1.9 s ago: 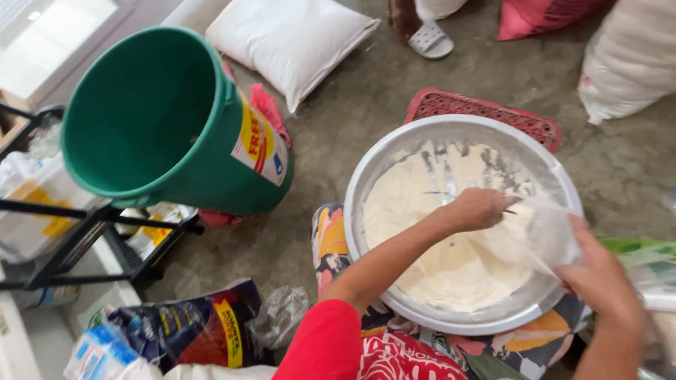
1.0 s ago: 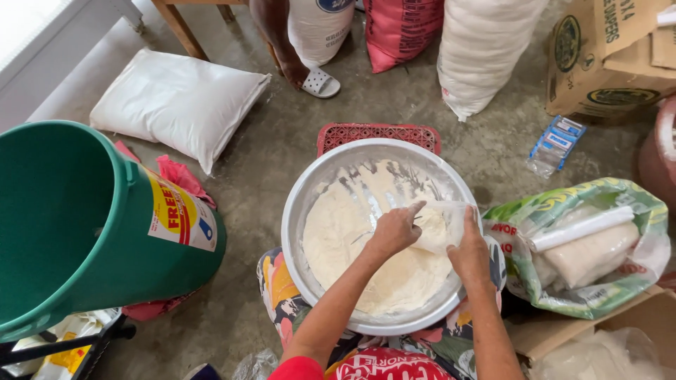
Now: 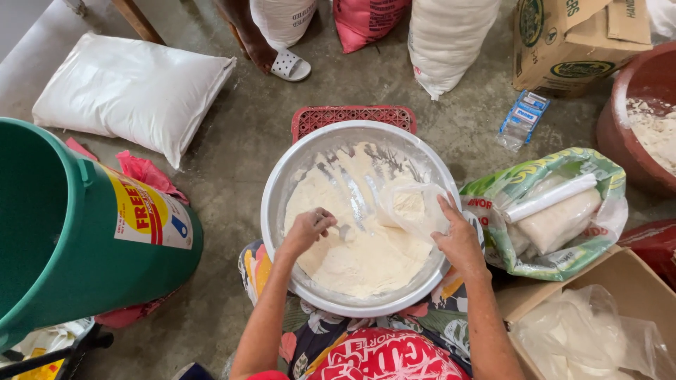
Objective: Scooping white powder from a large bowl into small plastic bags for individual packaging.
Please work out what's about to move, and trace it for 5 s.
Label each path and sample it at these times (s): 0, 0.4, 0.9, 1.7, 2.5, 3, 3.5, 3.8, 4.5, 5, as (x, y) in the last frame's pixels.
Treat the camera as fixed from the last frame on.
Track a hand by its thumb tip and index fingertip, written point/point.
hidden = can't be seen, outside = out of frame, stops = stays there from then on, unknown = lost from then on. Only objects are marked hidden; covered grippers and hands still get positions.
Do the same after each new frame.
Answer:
metal spoon: (334, 226) (315, 222) (342, 245) (381, 190) (333, 216) (357, 233) (377, 193) (411, 205) (350, 217) (360, 236)
left hand: (334, 218)/(330, 222) (316, 214)/(315, 218) (337, 231)/(338, 238) (362, 175)/(368, 184) (323, 206)/(324, 207) (343, 214)/(348, 221) (358, 176)/(362, 182) (400, 213)/(406, 207) (339, 206)/(340, 209) (346, 216)/(351, 224)

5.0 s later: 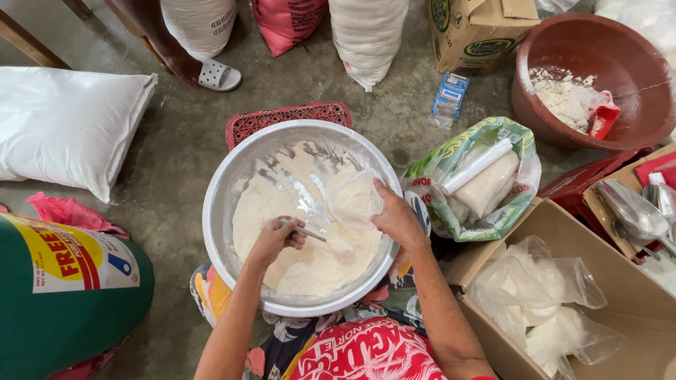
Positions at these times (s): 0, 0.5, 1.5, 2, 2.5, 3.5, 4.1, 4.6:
metal spoon: (313, 234) (312, 192) (268, 202) (304, 237) (325, 189) (232, 201) (294, 241) (314, 194)
left hand: (295, 217)/(302, 224) (279, 178)/(290, 184) (253, 198)/(258, 198) (290, 221)/(295, 227) (307, 179)/(314, 181) (236, 203)/(237, 204) (281, 222)/(284, 229) (287, 173)/(296, 180)

